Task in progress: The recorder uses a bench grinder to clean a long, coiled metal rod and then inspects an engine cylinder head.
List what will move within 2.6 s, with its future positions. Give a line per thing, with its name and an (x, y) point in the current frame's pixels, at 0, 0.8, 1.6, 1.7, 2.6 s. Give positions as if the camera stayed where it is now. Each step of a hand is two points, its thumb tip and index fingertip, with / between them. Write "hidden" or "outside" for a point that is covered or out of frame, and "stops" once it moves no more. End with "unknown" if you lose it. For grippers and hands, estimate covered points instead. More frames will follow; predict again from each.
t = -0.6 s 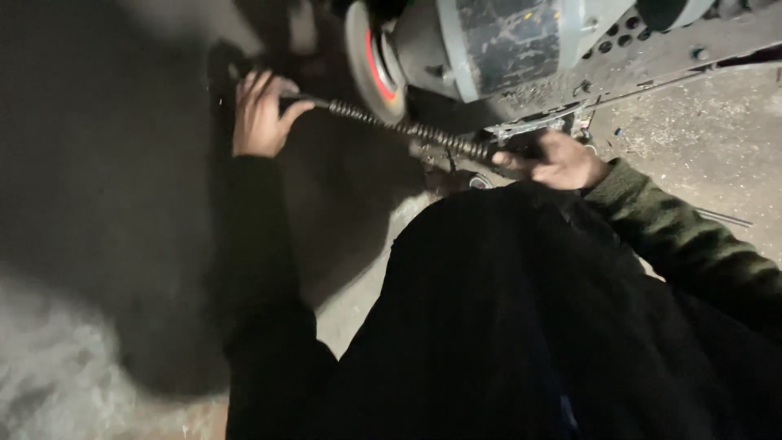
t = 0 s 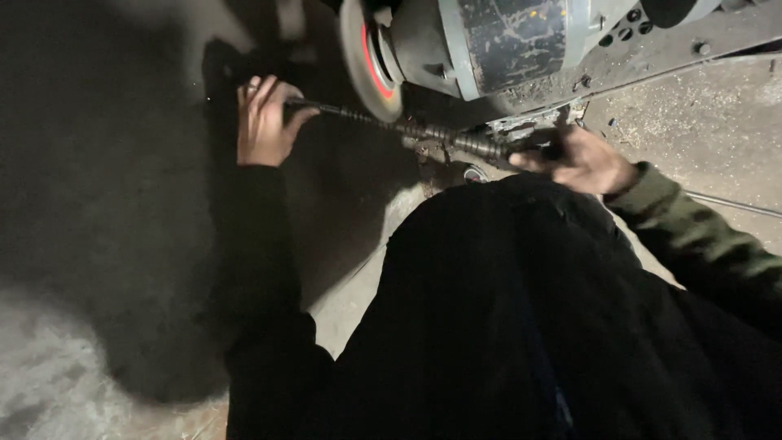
long coiled metal rod: (415, 130) (443, 136) (387, 136) (367, 133) (372, 142)
left hand: (315, 107)/(295, 99) (339, 127)/(313, 113) (269, 130)/(245, 116) (235, 125)/(201, 109) (258, 157)/(220, 143)
right hand: (561, 147)/(530, 140) (670, 159)/(645, 157) (517, 147)/(504, 138) (484, 131)/(470, 112) (494, 107)/(494, 95)

